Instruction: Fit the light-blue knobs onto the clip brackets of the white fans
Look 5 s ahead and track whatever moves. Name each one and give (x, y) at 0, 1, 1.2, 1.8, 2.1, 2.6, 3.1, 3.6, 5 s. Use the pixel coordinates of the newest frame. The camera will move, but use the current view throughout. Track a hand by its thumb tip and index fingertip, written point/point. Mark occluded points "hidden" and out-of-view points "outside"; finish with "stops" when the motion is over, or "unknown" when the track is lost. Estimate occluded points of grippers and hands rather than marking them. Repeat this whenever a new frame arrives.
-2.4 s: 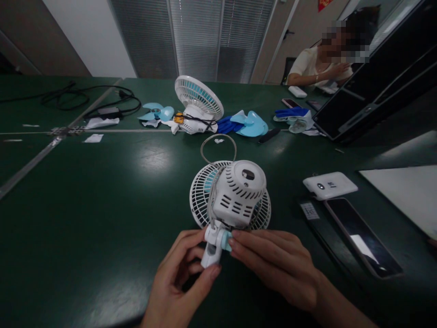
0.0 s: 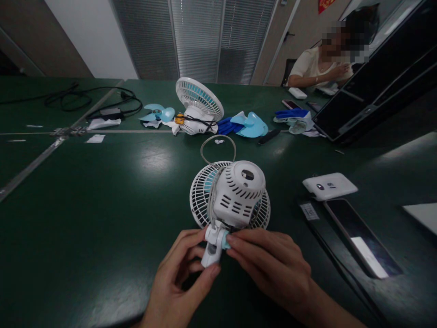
right hand: (238, 247)/(230, 243) (241, 250)/(230, 246) (239, 246)/(229, 237) (239, 248)/(229, 236) (256, 255)/(236, 247) (258, 258)/(235, 245) (260, 252)/(242, 235) (261, 253)/(247, 231) (260, 257)/(250, 234)

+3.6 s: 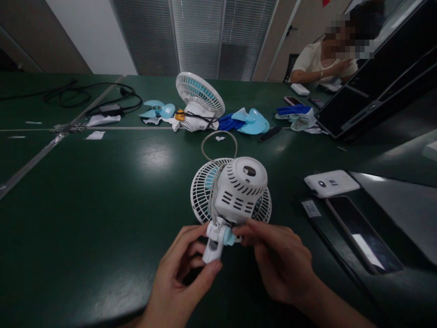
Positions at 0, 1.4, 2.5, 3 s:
right hand: (263, 249)/(249, 227) (262, 253)/(252, 230) (261, 260)/(247, 234) (260, 258)/(248, 233)

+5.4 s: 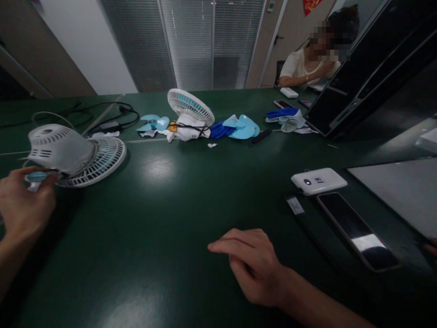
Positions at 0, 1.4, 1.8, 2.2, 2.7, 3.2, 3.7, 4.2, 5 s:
white fan head with grille: hidden hidden hidden hidden (151, 160) (232, 197) stops
white clip bracket: hidden hidden hidden hidden hidden hidden (188, 239) (180, 235) (180, 244)
light-blue screw knob: hidden hidden (106, 180) (106, 180) (130, 199) (163, 222) (201, 249) (207, 263) (238, 231)
right hand: (233, 255)/(209, 249) (232, 252)/(209, 248) (231, 251)/(210, 247) (230, 249)/(209, 246) (228, 247)/(207, 245) (217, 250)/(209, 240) (204, 265)/(203, 242) (212, 271)/(209, 256) (244, 236)/(239, 224)

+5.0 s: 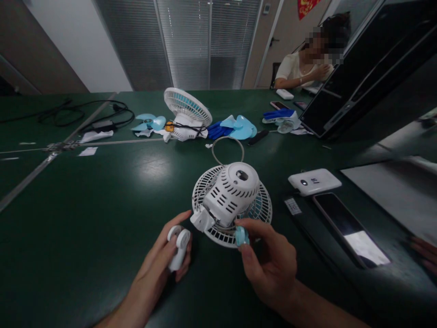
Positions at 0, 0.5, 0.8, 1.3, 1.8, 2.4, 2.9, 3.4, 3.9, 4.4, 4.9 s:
white clip bracket: (178, 249) (184, 236) (189, 236) (199, 239) (203, 242) (209, 251) (201, 245) (202, 249) (200, 248) (201, 250) (202, 251)
light-blue screw knob: (241, 237) (227, 243) (222, 245) (219, 238) (218, 237) (222, 241) (213, 240) (214, 244) (213, 243) (212, 247) (213, 248)
left hand: (178, 233)/(186, 217) (198, 234)/(193, 224) (202, 236)/(201, 220) (202, 255)/(203, 222) (202, 263)/(206, 229) (209, 275)/(211, 236) (201, 265)/(203, 233) (206, 268)/(206, 235) (203, 264)/(206, 234) (203, 264)/(207, 235) (205, 268)/(209, 235)
right hand: (245, 240)/(240, 227) (231, 248)/(225, 233) (227, 246)/(220, 232) (226, 244)/(215, 227) (226, 245)/(215, 228) (222, 248)/(225, 245) (233, 252)/(219, 246) (223, 249)/(216, 241) (233, 260)/(214, 258) (223, 255)/(215, 244) (231, 248)/(218, 237)

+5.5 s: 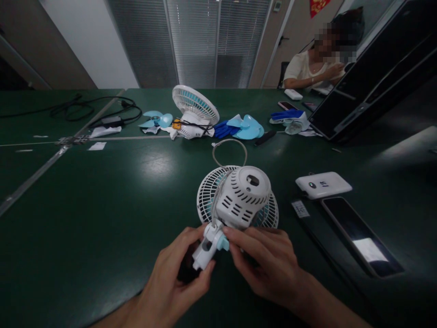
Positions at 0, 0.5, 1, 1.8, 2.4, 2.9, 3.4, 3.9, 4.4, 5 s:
right hand: (237, 248)/(224, 233) (235, 248)/(230, 228) (234, 251)/(232, 251) (250, 264)/(235, 256) (234, 254)/(233, 251) (235, 255)/(232, 250) (237, 256)/(232, 250) (238, 257)/(232, 250) (242, 259)/(230, 253) (241, 257)/(228, 253)

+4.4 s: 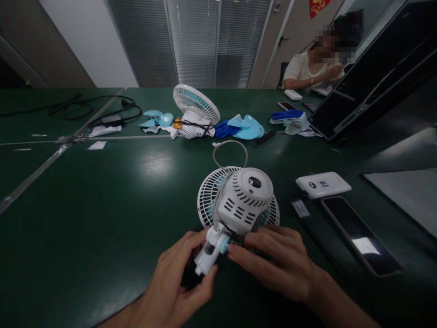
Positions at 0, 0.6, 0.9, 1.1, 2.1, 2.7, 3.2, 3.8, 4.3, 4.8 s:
right hand: (244, 258)/(232, 252) (243, 256)/(230, 252) (234, 251)/(233, 251) (244, 260)/(230, 254) (246, 258)/(232, 253) (244, 259)/(231, 253) (236, 254)/(233, 248) (232, 258)/(234, 255) (237, 261)/(229, 252) (238, 255)/(233, 244)

